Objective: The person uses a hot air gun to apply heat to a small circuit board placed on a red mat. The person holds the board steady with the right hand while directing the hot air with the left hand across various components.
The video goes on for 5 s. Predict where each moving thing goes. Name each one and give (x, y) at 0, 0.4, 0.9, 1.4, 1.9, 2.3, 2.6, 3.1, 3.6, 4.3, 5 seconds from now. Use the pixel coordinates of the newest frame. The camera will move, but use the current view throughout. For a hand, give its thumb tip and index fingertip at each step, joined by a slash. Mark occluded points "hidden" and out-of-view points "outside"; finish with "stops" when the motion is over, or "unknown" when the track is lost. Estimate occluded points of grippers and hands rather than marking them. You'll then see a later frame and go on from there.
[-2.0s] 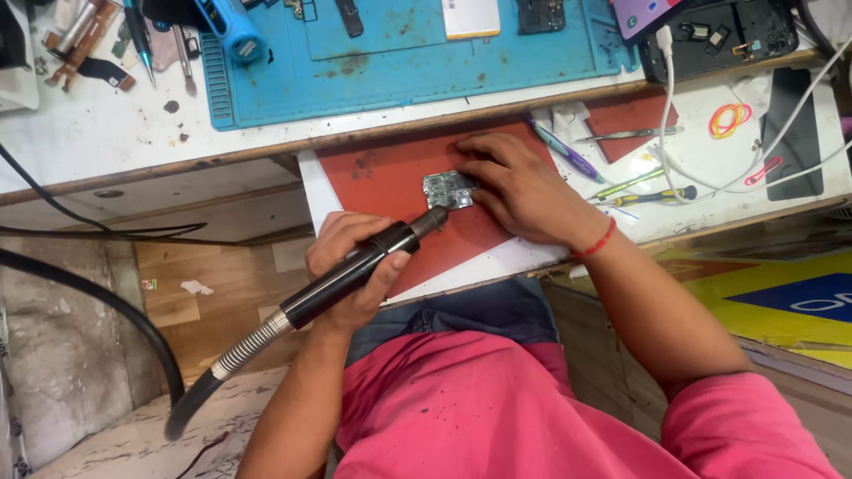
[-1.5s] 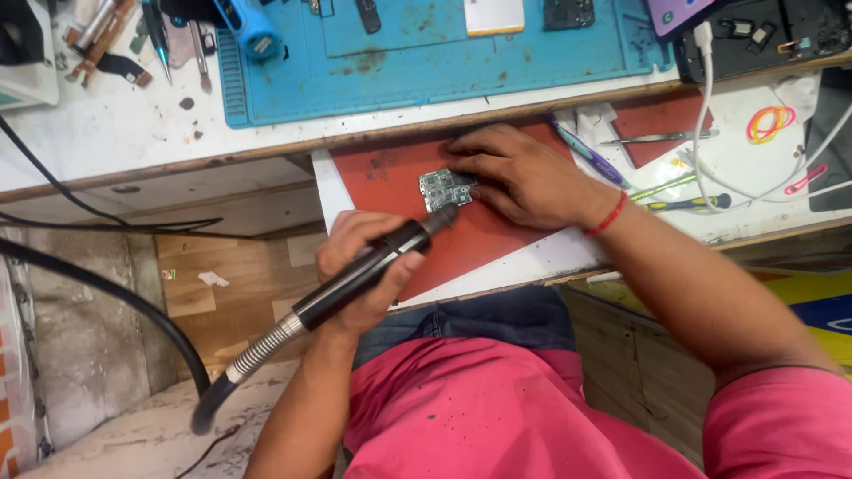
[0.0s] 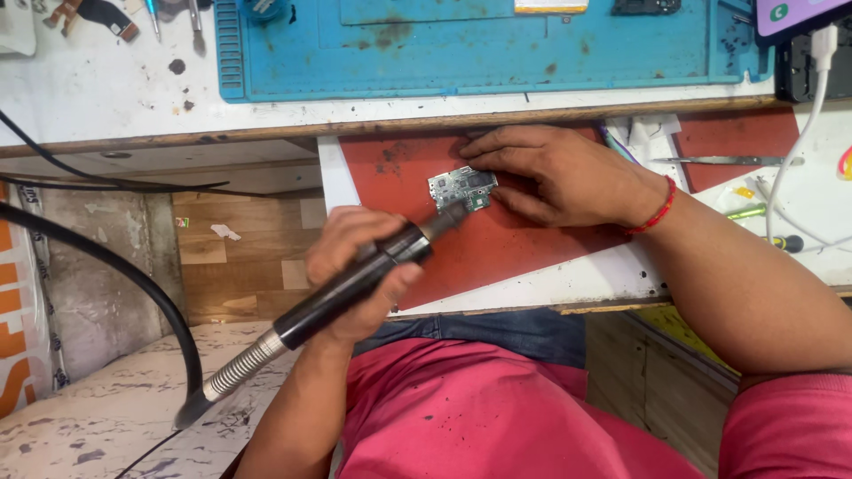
black hot air gun: (349, 289) (351, 290) (340, 295) (335, 299) (343, 305) (325, 284) (323, 281) (341, 288) (344, 283) (328, 283) (358, 300)
small green circuit board: (462, 189) (464, 191) (472, 196) (470, 188) (468, 192) (469, 192) (468, 193) (466, 205) (472, 205) (471, 198) (462, 199)
left hand: (435, 263)/(408, 215) (432, 250)/(402, 208) (415, 270)/(395, 233) (409, 279)/(390, 239) (421, 288)/(397, 244) (393, 249)/(371, 218) (392, 247)/(366, 212) (408, 263)/(383, 228) (408, 253)/(387, 215) (410, 262)/(386, 219) (426, 273)/(397, 226)
right hand: (499, 194)/(469, 164) (502, 196)/(470, 166) (497, 220)/(467, 165) (502, 210)/(470, 161) (497, 208)/(467, 164) (498, 209)/(468, 167) (499, 209)/(469, 167) (497, 223)/(468, 178) (509, 215)/(472, 177) (503, 211)/(470, 165) (500, 213)/(461, 167)

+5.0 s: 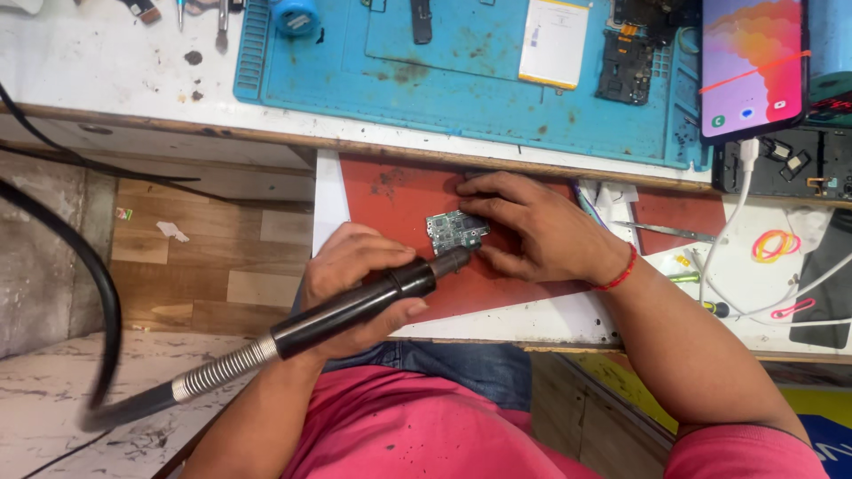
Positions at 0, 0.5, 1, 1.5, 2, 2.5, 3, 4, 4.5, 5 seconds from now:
black hot air gun: (349, 311) (348, 300) (350, 302) (347, 303) (334, 296) (325, 292) (317, 285) (336, 294) stops
left hand: (421, 295)/(400, 245) (417, 285)/(395, 240) (421, 284)/(399, 241) (421, 290)/(401, 246) (413, 281)/(392, 244) (402, 273)/(386, 243) (397, 269)/(375, 236) (408, 283)/(386, 240) (409, 285)/(384, 241) (406, 280)/(384, 233)
right hand: (488, 251)/(462, 202) (490, 240)/(467, 198) (491, 237)/(468, 201) (491, 238)/(468, 200) (490, 240)/(473, 202) (477, 258)/(463, 206) (483, 245)/(472, 199) (487, 253)/(464, 206) (480, 252)/(465, 200) outside

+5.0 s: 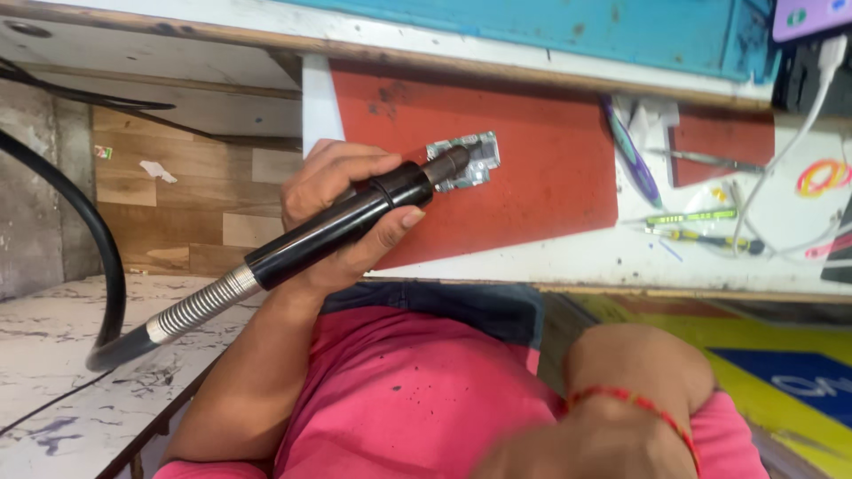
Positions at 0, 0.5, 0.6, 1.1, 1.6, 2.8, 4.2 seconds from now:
black hot air gun: (335, 229) (326, 227) (317, 215) (319, 222) (326, 231) (315, 219) (335, 224)
small green circuit board: (466, 160) (466, 160) (466, 160) (463, 158) (461, 159) (467, 139) (474, 146)
left hand: (419, 213)/(393, 161) (413, 211)/(391, 165) (412, 200)/(387, 157) (416, 208)/(390, 164) (421, 211)/(392, 164) (403, 192)/(378, 157) (431, 192)/(400, 152)
right hand: outside (487, 324)/(489, 264) (520, 209)/(528, 155) (505, 155)/(501, 134) (504, 159)/(494, 129) (501, 155)/(502, 118) (508, 153)/(492, 110)

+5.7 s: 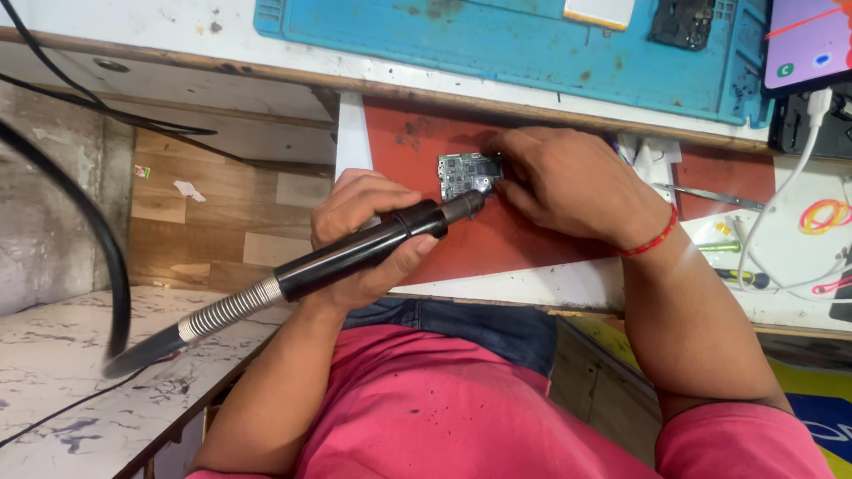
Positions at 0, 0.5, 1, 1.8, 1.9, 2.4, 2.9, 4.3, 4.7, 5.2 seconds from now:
black hot air gun: (355, 253) (312, 277) (329, 265) (326, 299) (327, 302) (347, 298) (330, 282) (362, 248) (320, 272) (323, 277)
small green circuit board: (470, 174) (469, 176) (457, 227) (457, 227) (457, 227) (460, 232) (458, 208) (484, 217) (469, 213) (467, 211)
white pull-out drawer shelf: (650, 222) (650, 222) (650, 222) (620, 239) (619, 243) (629, 248) stops
left hand: (429, 235)/(410, 200) (385, 248)/(364, 213) (403, 254)/(385, 210) (405, 289)/(397, 243) (404, 289)/(393, 244) (419, 291)/(403, 254) (401, 269)/(387, 230) (395, 245)/(385, 211) (393, 244)/(388, 212) (394, 259)/(390, 224)
right hand: (505, 188)/(492, 150) (504, 185)/(494, 149) (528, 234)/(532, 195) (536, 342)/(578, 350) (534, 348)/(578, 348) (496, 233)/(476, 197) (491, 224)/(483, 192) (508, 230)/(508, 196) (497, 222)/(495, 192) (494, 220)/(492, 187)

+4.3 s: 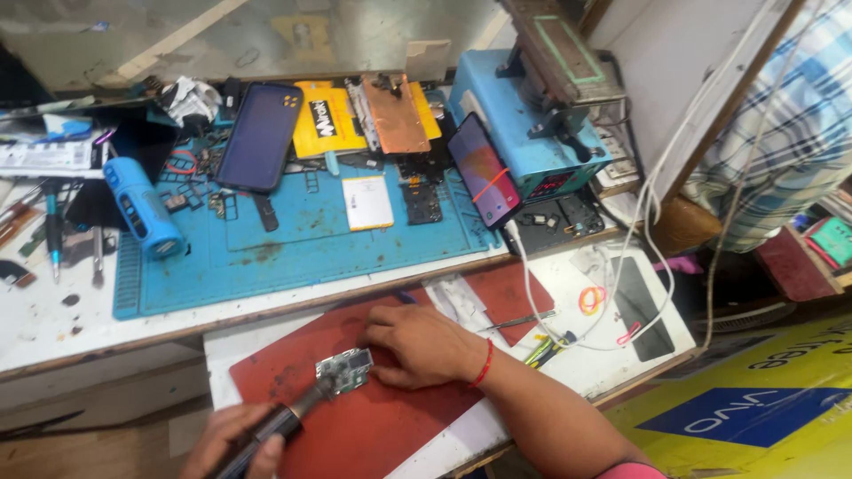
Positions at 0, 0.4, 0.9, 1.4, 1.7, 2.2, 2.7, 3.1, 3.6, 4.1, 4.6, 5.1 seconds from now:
black hot air gun: (256, 447) outside outside outside outside (240, 478) outside (214, 474) (216, 474) (202, 476) (217, 474) (221, 471)
small green circuit board: (345, 371) (334, 373) (332, 372) (327, 374) (323, 374) (319, 373) (319, 373) (324, 372) (321, 378) (323, 361) stops
left hand: (287, 430)/(270, 403) (276, 427)/(266, 402) (278, 438)/(270, 411) (293, 436)/(276, 408) (308, 441)/(288, 413) (308, 426)/(286, 401) (300, 427)/(279, 399) (275, 409)/(255, 391) (274, 411)/(255, 396) (262, 404)/(236, 387) (283, 410)/(262, 392) (284, 417)/(267, 399)
right hand: (377, 373)/(368, 346) (369, 370)/(358, 347) (365, 370)/(353, 345) (366, 368)/(349, 345) (364, 366)/(349, 340) (359, 365)/(346, 341) (360, 364)/(349, 341) (361, 359)/(349, 337) (359, 364)/(345, 343) (362, 354)/(351, 332) (362, 359)/(348, 334) (361, 363)/(346, 337)

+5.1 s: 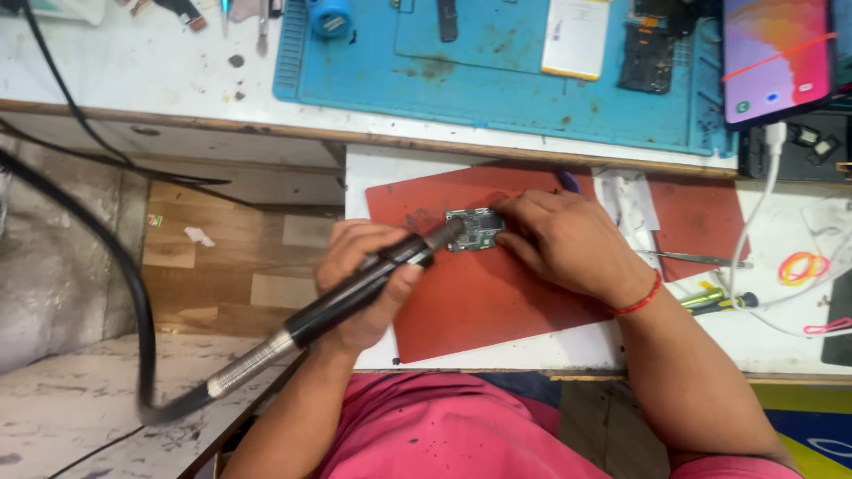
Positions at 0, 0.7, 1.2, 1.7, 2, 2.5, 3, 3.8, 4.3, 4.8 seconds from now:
black hot air gun: (354, 293) (366, 304) (372, 311) (363, 304) (367, 308) (360, 296) (363, 295) (359, 294) (360, 300) (376, 295)
left hand: (421, 267)/(405, 241) (437, 287)/(415, 248) (451, 288)/(428, 253) (439, 279)/(419, 252) (439, 292)/(421, 260) (434, 266)/(410, 235) (432, 263)/(408, 230) (429, 269)/(406, 237) (426, 279)/(407, 251) (449, 281)/(433, 248)
right hand: (504, 238)/(496, 205) (501, 243)/(492, 212) (500, 242)/(492, 209) (499, 241)/(493, 210) (498, 238)/(493, 207) (501, 242)/(493, 208) (501, 243)/(496, 212) (493, 254)/(494, 214) (504, 250)/(491, 210) (506, 249)/(500, 206)

